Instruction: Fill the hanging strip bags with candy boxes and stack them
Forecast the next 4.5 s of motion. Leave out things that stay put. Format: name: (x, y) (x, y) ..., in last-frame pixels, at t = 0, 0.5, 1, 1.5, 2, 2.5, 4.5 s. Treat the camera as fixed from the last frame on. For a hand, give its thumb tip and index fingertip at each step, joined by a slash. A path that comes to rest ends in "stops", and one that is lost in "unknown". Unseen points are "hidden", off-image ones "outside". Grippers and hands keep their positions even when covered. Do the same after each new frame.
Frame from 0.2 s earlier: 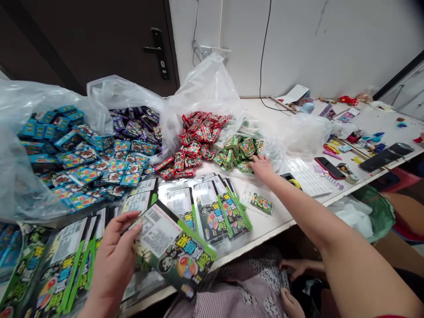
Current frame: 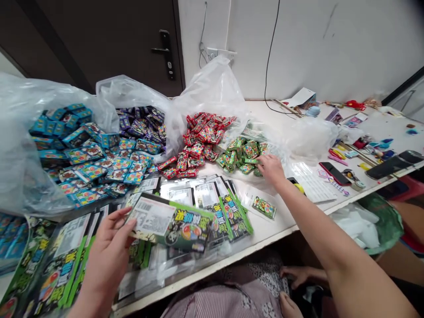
black and green printed strip bag: (169, 223) (165, 227) (175, 226) (170, 221) (169, 231) (170, 240) (129, 234)
green candy box: (252, 162) (223, 198) (223, 204) (218, 199) (199, 215) (205, 231) hidden
left hand: (139, 216)/(133, 210) (138, 234)/(128, 219) (173, 245)/(182, 208) (167, 244)/(169, 201) (166, 253)/(169, 207) (167, 263)/(170, 215) (126, 251)/(121, 215)
right hand: (255, 167)/(253, 167) (227, 203)/(223, 186) (225, 211)/(225, 190) (219, 214)/(218, 187) (210, 226)/(200, 198) (213, 239)/(193, 216) (196, 151)/(198, 152)

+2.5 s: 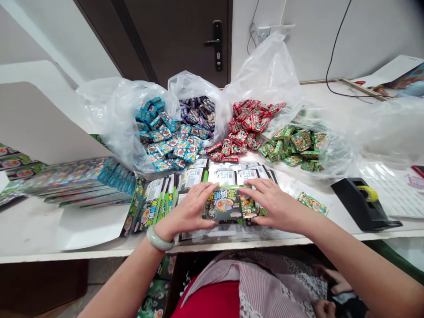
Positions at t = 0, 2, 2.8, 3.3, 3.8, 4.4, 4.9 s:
black and green printed strip bag: (219, 204) (189, 193) (203, 197) (204, 201) (204, 207) (195, 196) (173, 191)
red candy box: hidden (240, 140) (252, 182) (233, 196) (229, 199) hidden hidden
left hand: (215, 221)/(220, 185) (187, 204)/(185, 177) (200, 211)/(201, 181) (202, 218)/(205, 185) (198, 225)/(203, 191) (194, 213)/(193, 181) (173, 206)/(165, 176)
right hand: (255, 214)/(239, 190) (240, 136)/(240, 137) (252, 192)/(254, 173) (241, 206)/(228, 189) (240, 207)/(222, 187) (218, 196)/(207, 178) (197, 131)/(195, 127)

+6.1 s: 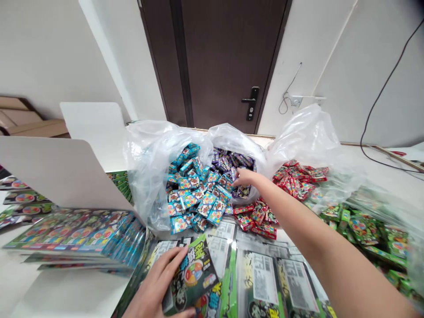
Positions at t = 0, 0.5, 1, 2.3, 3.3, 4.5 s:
black and green printed strip bag: (189, 279) (190, 278) (192, 284) outside outside outside
purple candy box: hidden (241, 183) (220, 194) (296, 313) outside hidden
left hand: (183, 301)/(186, 251) (183, 307)/(184, 256) (190, 314)/(190, 256) outside/(234, 299) outside/(243, 305) outside/(180, 290)
right hand: (234, 176)/(238, 173) (236, 172)/(241, 169) (222, 207)/(224, 189) outside/(279, 287) outside/(268, 304) (240, 244)/(240, 243)

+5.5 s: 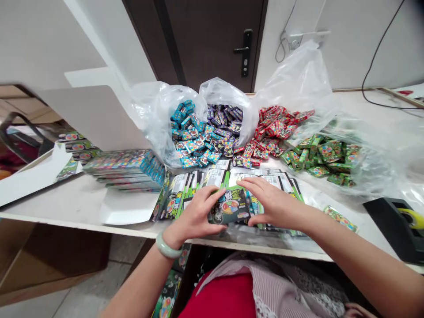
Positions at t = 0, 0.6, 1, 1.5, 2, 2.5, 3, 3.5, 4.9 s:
black and green printed strip bag: (229, 207) (250, 231) (250, 238) (253, 241) (253, 244) (253, 241) (258, 238) (259, 236) (260, 250)
blue candy box: (254, 203) (246, 197) (251, 207) (253, 212) (255, 216) (255, 215) (258, 208) (260, 207) (266, 223)
left hand: (222, 224)/(226, 189) (241, 213)/(235, 192) (240, 222)/(237, 202) (244, 209)/(246, 205) (250, 209)/(247, 214) (245, 218)/(248, 215) (246, 210)/(247, 209) (247, 210)/(250, 209) (246, 246)/(246, 232)
right hand: (251, 218)/(237, 186) (260, 207)/(254, 200) (264, 214)/(266, 207) (267, 212)/(268, 207) (261, 212)/(265, 216) (264, 218)/(261, 217) (325, 185)/(318, 183) (328, 189)/(326, 191) (265, 219)/(259, 219)

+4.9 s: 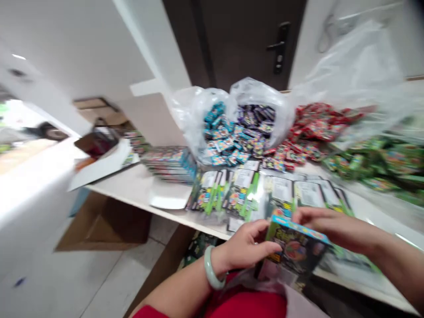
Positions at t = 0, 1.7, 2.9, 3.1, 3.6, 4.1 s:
black and green printed strip bag: (291, 256) (160, 179) (159, 189) (157, 192) (164, 192) hidden
stack of filled strip bags: (170, 163) (188, 180) (191, 178) (189, 180) (192, 180) (188, 188)
left hand: (277, 248)/(276, 234) (134, 183)/(141, 176) (133, 192)/(139, 185) (133, 191)/(140, 185) (144, 192)/(148, 184) (166, 185)/(168, 177)
right hand: (298, 225)/(291, 225) (168, 186)/(178, 165) (173, 206)/(165, 199) (173, 208)/(168, 203) (181, 208)/(171, 202) (178, 179)/(179, 182)

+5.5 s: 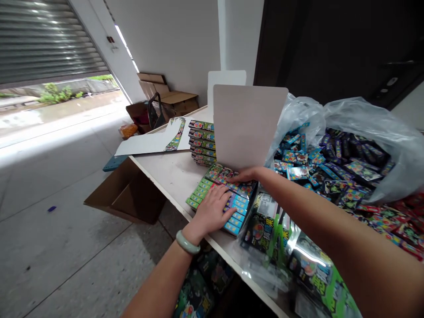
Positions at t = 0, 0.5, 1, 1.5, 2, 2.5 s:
stack of filled strip bags: (223, 198) (221, 198) (221, 198) (219, 195) (262, 199) hidden
left hand: (236, 210)/(233, 196) (235, 210)/(232, 197) (235, 210)/(232, 196) (235, 206)/(230, 186) unknown
right hand: (226, 181)/(232, 175) (224, 182)/(231, 185) (229, 189)/(226, 171) (234, 187)/(236, 173) (256, 232)/(256, 240) outside

